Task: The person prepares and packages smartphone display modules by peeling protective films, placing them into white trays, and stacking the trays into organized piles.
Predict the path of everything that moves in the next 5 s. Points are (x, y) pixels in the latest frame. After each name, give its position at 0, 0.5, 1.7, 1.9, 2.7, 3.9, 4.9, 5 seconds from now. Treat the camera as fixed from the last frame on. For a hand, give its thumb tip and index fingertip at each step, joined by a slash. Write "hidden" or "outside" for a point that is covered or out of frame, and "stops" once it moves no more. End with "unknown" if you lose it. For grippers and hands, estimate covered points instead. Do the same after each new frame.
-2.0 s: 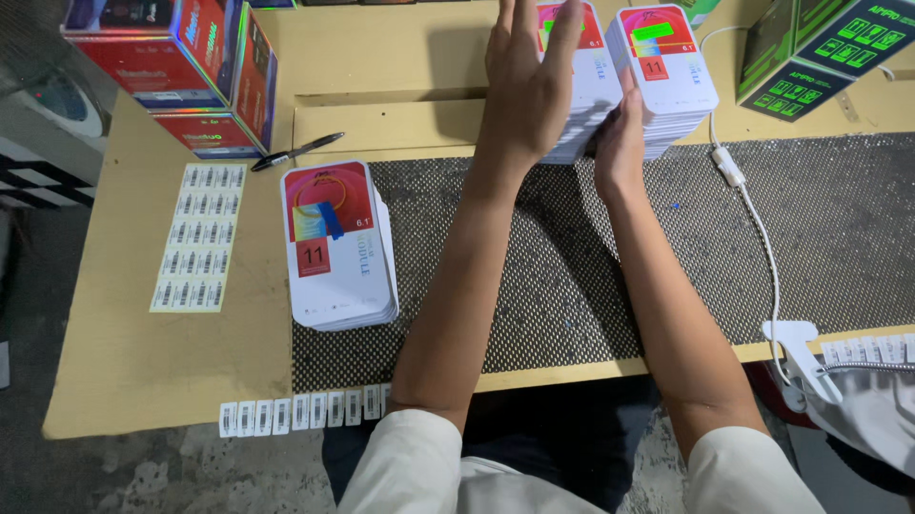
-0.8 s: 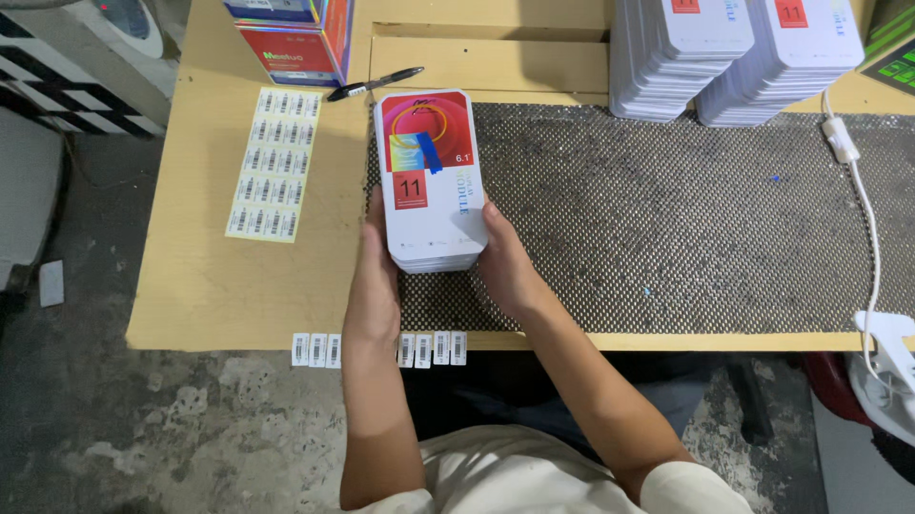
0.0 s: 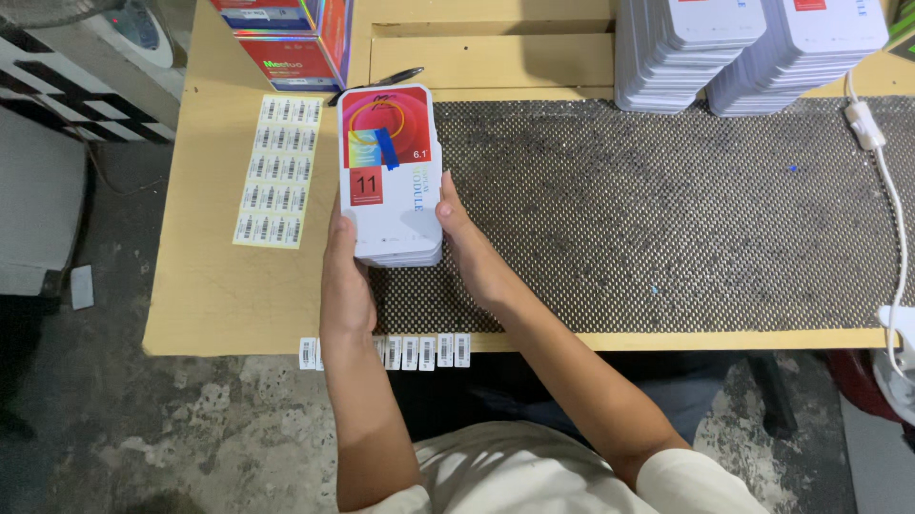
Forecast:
stack of white and red display boxes: (393, 183) (416, 238) stops
white hinged display box with blue tape: (389, 171) (418, 235) stops
left hand: (348, 213)/(344, 172) (368, 315)/(355, 285) (532, 385)/(538, 382) (544, 368)/(552, 367) (553, 366)/(554, 363) (537, 339)/(525, 342) (561, 362)/(551, 354) (562, 362)/(552, 354)
right hand: (436, 199)/(442, 164) (567, 290)/(565, 289) (586, 317)/(589, 324) (585, 323)/(589, 334) (605, 333)/(611, 351) (615, 331)/(616, 353) (610, 352)/(613, 364) (616, 389)/(613, 393)

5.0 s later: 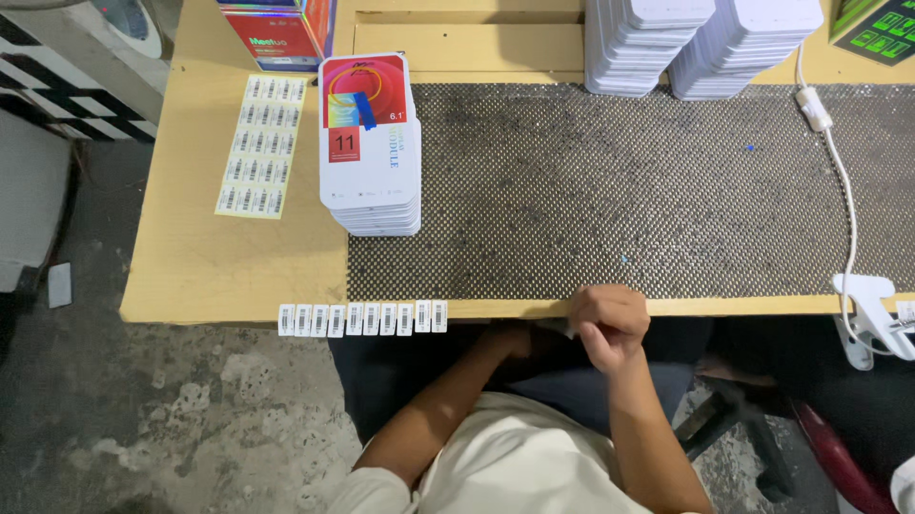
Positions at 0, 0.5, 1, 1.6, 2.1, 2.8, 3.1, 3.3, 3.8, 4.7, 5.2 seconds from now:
white hinged display box with blue tape: (366, 131) (366, 131) (366, 131) (366, 131) (366, 131) (366, 131) (366, 131) (366, 131) (366, 131) (464, 150) (631, 158)
left hand: (541, 347)/(532, 341) (547, 347)/(537, 344) (498, 357)/(492, 357) (543, 349)/(534, 354) (553, 387)/(548, 390) (579, 286)/(571, 266) (576, 277)/(572, 263) (575, 274)/(572, 263) (573, 266)/(570, 263) (433, 241)/(421, 221) (608, 245)/(603, 224)
right hand: (577, 330)/(577, 342) (520, 348)/(514, 340) (526, 339)/(520, 330) (531, 358)/(527, 344) (586, 401)/(556, 376) (591, 246)/(583, 239) (591, 243)/(582, 236) (589, 243)/(582, 236) (589, 233)/(580, 228) (597, 239)/(587, 235) (629, 213)/(637, 157)

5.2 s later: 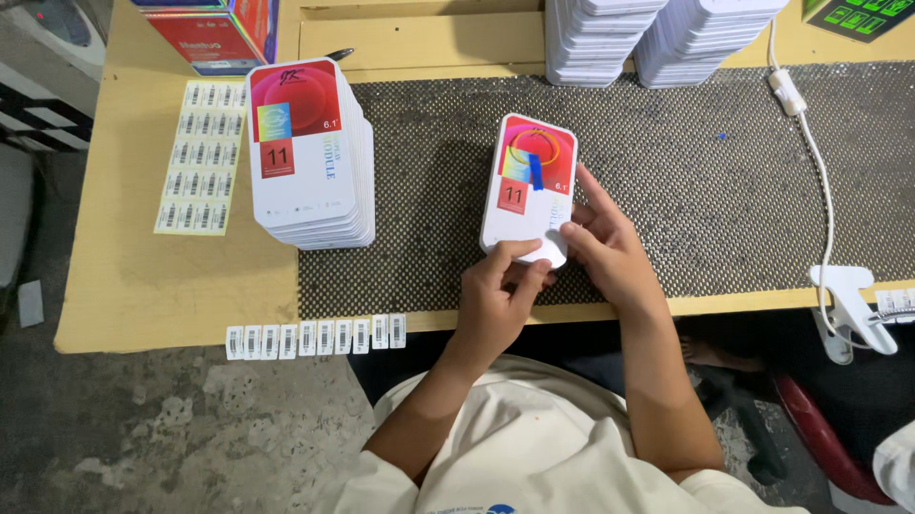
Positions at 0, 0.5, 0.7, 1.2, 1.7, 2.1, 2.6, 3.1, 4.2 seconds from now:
white hinged display box with blue tape: (530, 190) (528, 200) (522, 203) (523, 197) (526, 198) (521, 201) (486, 201) (510, 201) (510, 201)
smartphone display module: hidden hidden hidden hidden hidden (528, 200) (528, 200) (528, 200) (601, 158)
left hand: (543, 265)/(539, 243) (553, 278)/(520, 206) (560, 282)/(533, 205) (568, 276)/(532, 204) (572, 265)/(539, 204) (533, 246)/(501, 187) (455, 240)/(421, 194) (522, 250)/(497, 203) (567, 272)/(539, 223)
right hand: (568, 229)/(577, 168) (558, 237)/(569, 176) (551, 242)/(560, 181) (554, 233)/(563, 186) (559, 229)/(576, 183) (588, 216)/(576, 184) (565, 225)/(559, 188) (593, 166)/(580, 150) (633, 122)/(618, 101)

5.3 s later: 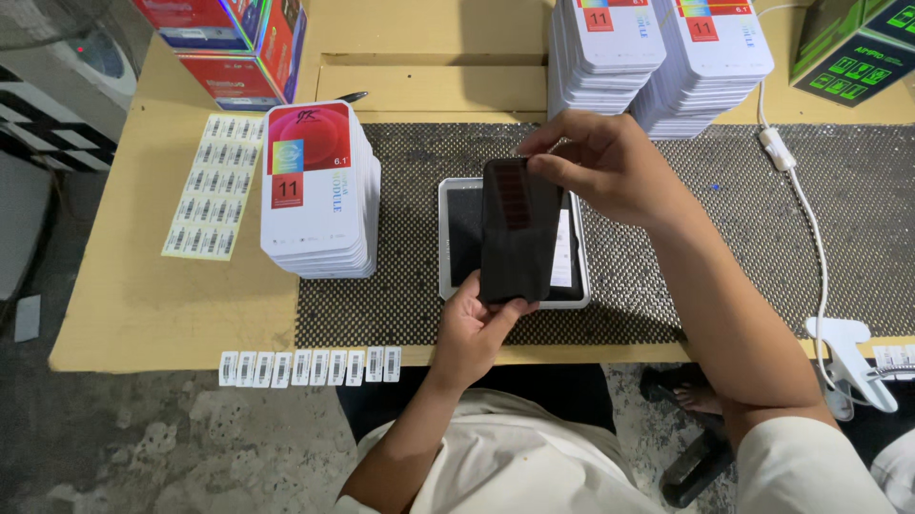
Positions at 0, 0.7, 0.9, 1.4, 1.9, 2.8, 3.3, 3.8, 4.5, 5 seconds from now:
smartphone display module: (519, 230) (518, 238) (508, 231) (490, 230) (486, 240) (506, 252) (524, 255) (505, 260) (516, 248) (519, 247)
left hand: (523, 301)/(517, 269) (514, 307)/(510, 285) (517, 301)/(506, 264) (505, 306)/(484, 273) (513, 308)/(497, 274) (521, 306)/(507, 304) (515, 311)/(515, 290) (510, 302)/(507, 286) (512, 308)/(504, 267) (509, 307)/(502, 264)
right hand: (534, 165)/(526, 151) (507, 313)/(516, 316) (482, 383)/(486, 387) (448, 423)/(451, 433) (518, 448)/(522, 444) (646, 301)/(647, 297) (563, 181)/(567, 172) (675, 297)/(673, 333) (555, 300)/(528, 283) (591, 216)/(573, 171)

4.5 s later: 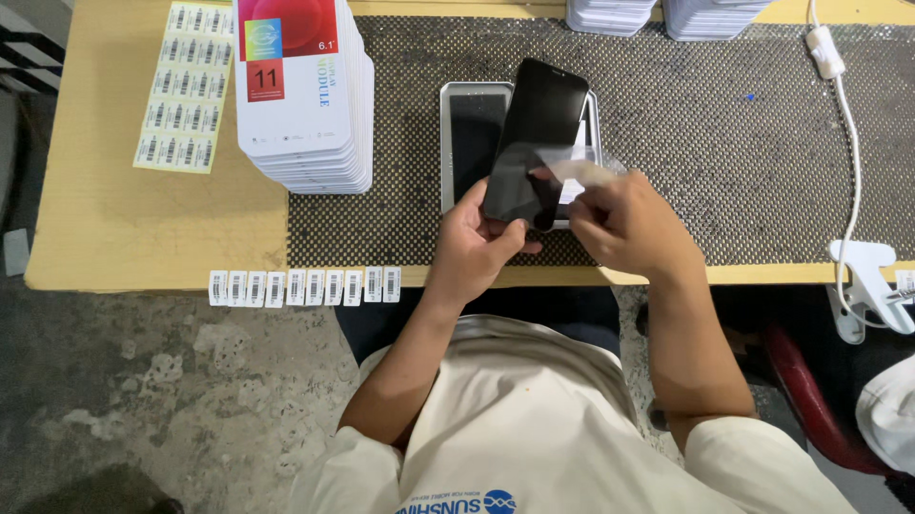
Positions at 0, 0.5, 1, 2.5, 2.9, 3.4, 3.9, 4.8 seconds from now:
smartphone display module: (536, 144) (540, 137) (543, 139) (542, 192) (538, 193) (547, 154) (523, 161) (539, 184)
left hand: (522, 227)/(515, 184) (521, 223)/(513, 177) (527, 227)/(521, 185) (531, 195)/(532, 182) (504, 181)/(519, 169) (561, 225)/(529, 142) (508, 192)/(502, 135) (525, 214)/(521, 148)
right hand: (573, 213)/(544, 193) (624, 108)/(608, 47) (544, 202)/(545, 177) (547, 199)/(546, 177) (547, 197)/(547, 181) (542, 179)/(552, 147) (535, 183)/(532, 151) (556, 198)/(555, 186)

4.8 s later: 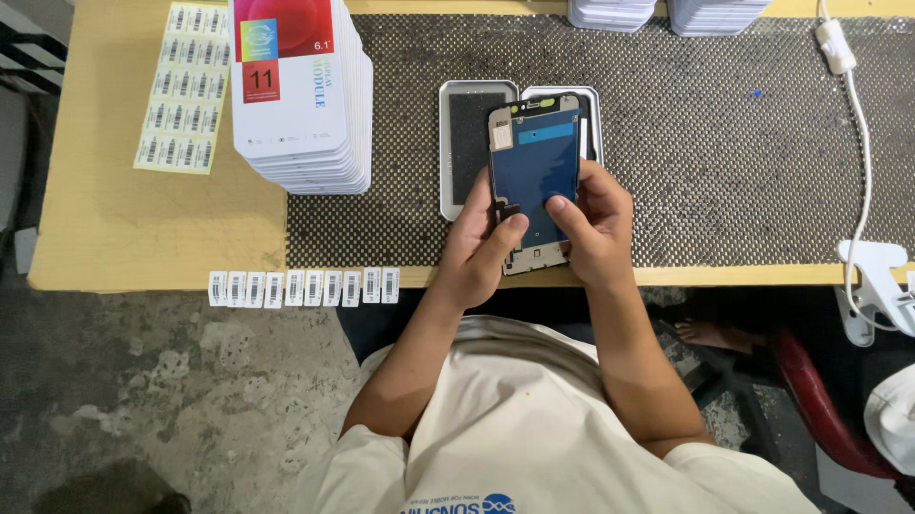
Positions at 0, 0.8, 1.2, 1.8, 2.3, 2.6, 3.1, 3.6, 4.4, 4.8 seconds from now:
smartphone display module: (536, 181) (563, 161) (557, 159) (563, 154) (561, 158) (556, 163) (564, 163) (553, 169) (555, 171) (535, 160)
left hand: (521, 212)/(517, 145) (506, 207)/(465, 144) (498, 197)/(464, 138) (521, 205)/(481, 142) (500, 210)/(469, 138) (521, 206)/(461, 141) (543, 226)/(498, 150) (542, 233)/(522, 164) (544, 236)/(522, 168) (533, 223)/(479, 143)
right hand: (553, 195)/(552, 183) (575, 177)/(578, 168) (551, 183)/(572, 156) (539, 186)/(577, 140) (538, 184)/(575, 142) (554, 183)/(572, 160) (564, 184)/(574, 164) (629, 124)/(615, 115) (619, 123)/(623, 122) (564, 163)/(573, 161)

